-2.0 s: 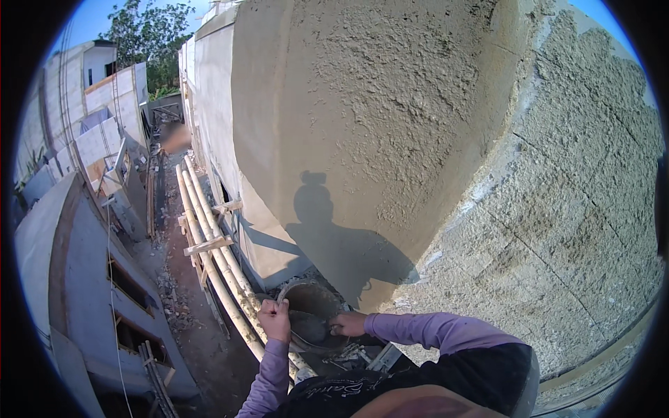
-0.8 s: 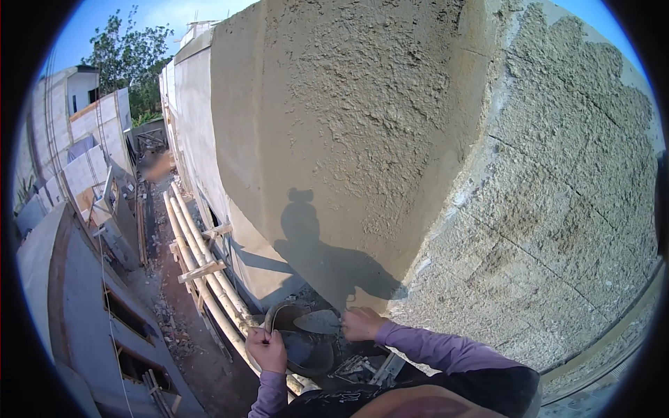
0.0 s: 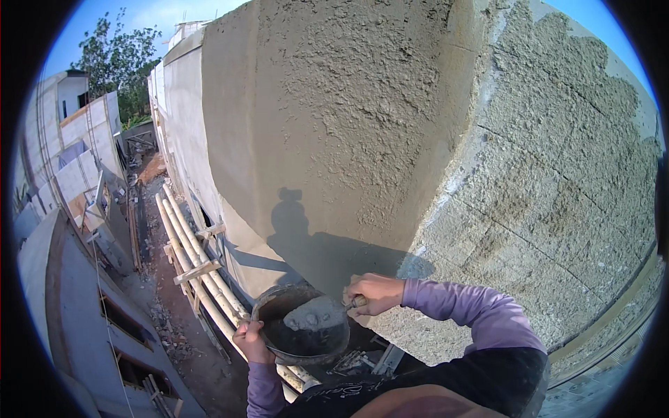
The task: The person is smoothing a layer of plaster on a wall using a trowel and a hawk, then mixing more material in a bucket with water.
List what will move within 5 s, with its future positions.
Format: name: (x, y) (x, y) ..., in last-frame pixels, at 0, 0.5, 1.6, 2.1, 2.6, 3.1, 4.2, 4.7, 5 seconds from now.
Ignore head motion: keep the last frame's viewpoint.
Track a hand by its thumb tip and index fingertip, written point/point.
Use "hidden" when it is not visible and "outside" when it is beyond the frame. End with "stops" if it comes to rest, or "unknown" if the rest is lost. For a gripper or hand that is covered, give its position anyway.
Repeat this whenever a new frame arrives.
black mortar bucket: (301, 325) (273, 351) (333, 319) (289, 341) (258, 358) (266, 340) (264, 343) (309, 336) (336, 324)
wooden-handled pointed trowel: (324, 313) (355, 23) (330, 332) (323, 208) (399, 249) (441, 131) (401, 50) (339, 353) (338, 338)
left hand: (260, 322)/(257, 332) (242, 353)/(238, 365) (303, 303)/(298, 315) (253, 333)/(248, 348) (223, 355)/(220, 366) (243, 337)/(241, 347) (240, 334)/(242, 350) (294, 323)/(286, 337) (323, 307)/(312, 320)
right hand: (358, 309)/(358, 298) (387, 31)/(380, 42) (352, 334)/(354, 331) (383, 204)/(390, 190) (419, 249)/(414, 258) (464, 129)/(471, 135) (431, 57)/(422, 69) (356, 353)/(359, 356) (346, 350)/(345, 343)

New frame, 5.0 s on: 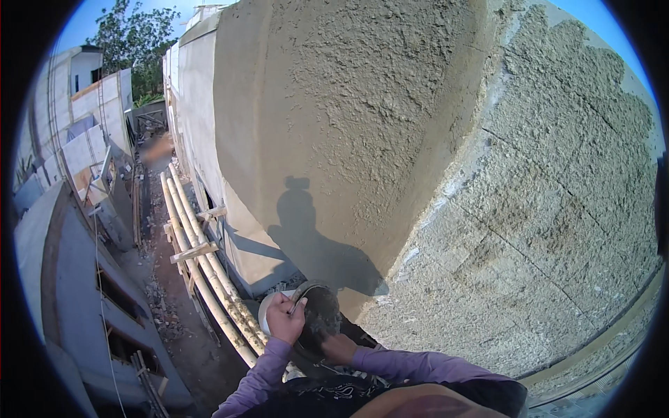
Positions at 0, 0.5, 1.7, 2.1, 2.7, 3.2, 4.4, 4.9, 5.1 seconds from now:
black mortar bucket: (317, 320) (319, 328) (209, 303) (220, 314) (281, 293) (263, 289) (277, 295) (294, 291) (279, 286)
wooden-handled pointed trowel: (320, 334) (328, 326) (215, 130) (398, 112) (295, 292) (273, 299) (300, 307) (307, 315) (283, 305)
left hand: (306, 302)/(294, 314) (308, 305)/(298, 316) (184, 297)/(186, 318) (198, 303)/(199, 323) (272, 275)/(265, 287) (233, 276)/(229, 295) (264, 285)/(258, 297) (287, 276)/(277, 287) (249, 270)/(243, 288)
right hand: (327, 347)/(326, 340) (345, 328)/(347, 323) (252, 118)/(261, 121) (393, 128)/(388, 137) (311, 304)/(311, 298) (295, 303)/(299, 297) (310, 319)/(312, 313) (316, 315)/(316, 311) (303, 310)/(306, 306)

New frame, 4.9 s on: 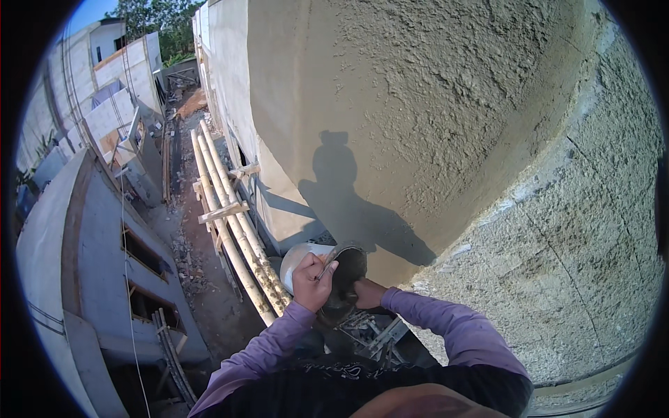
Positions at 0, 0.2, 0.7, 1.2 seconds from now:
black mortar bucket: (341, 280) (323, 271) (233, 250) (242, 228)
wooden-handled pointed trowel: (345, 296) (323, 287) (251, 69) (354, 155)
left hand: (335, 264)/(322, 275) (291, 251)/(281, 270) (208, 242)/(207, 264) (224, 217)/(219, 234)
right hand: (355, 298)/(355, 292) (344, 295)/(347, 290) (290, 63)/(295, 69) (370, 167)/(371, 175)

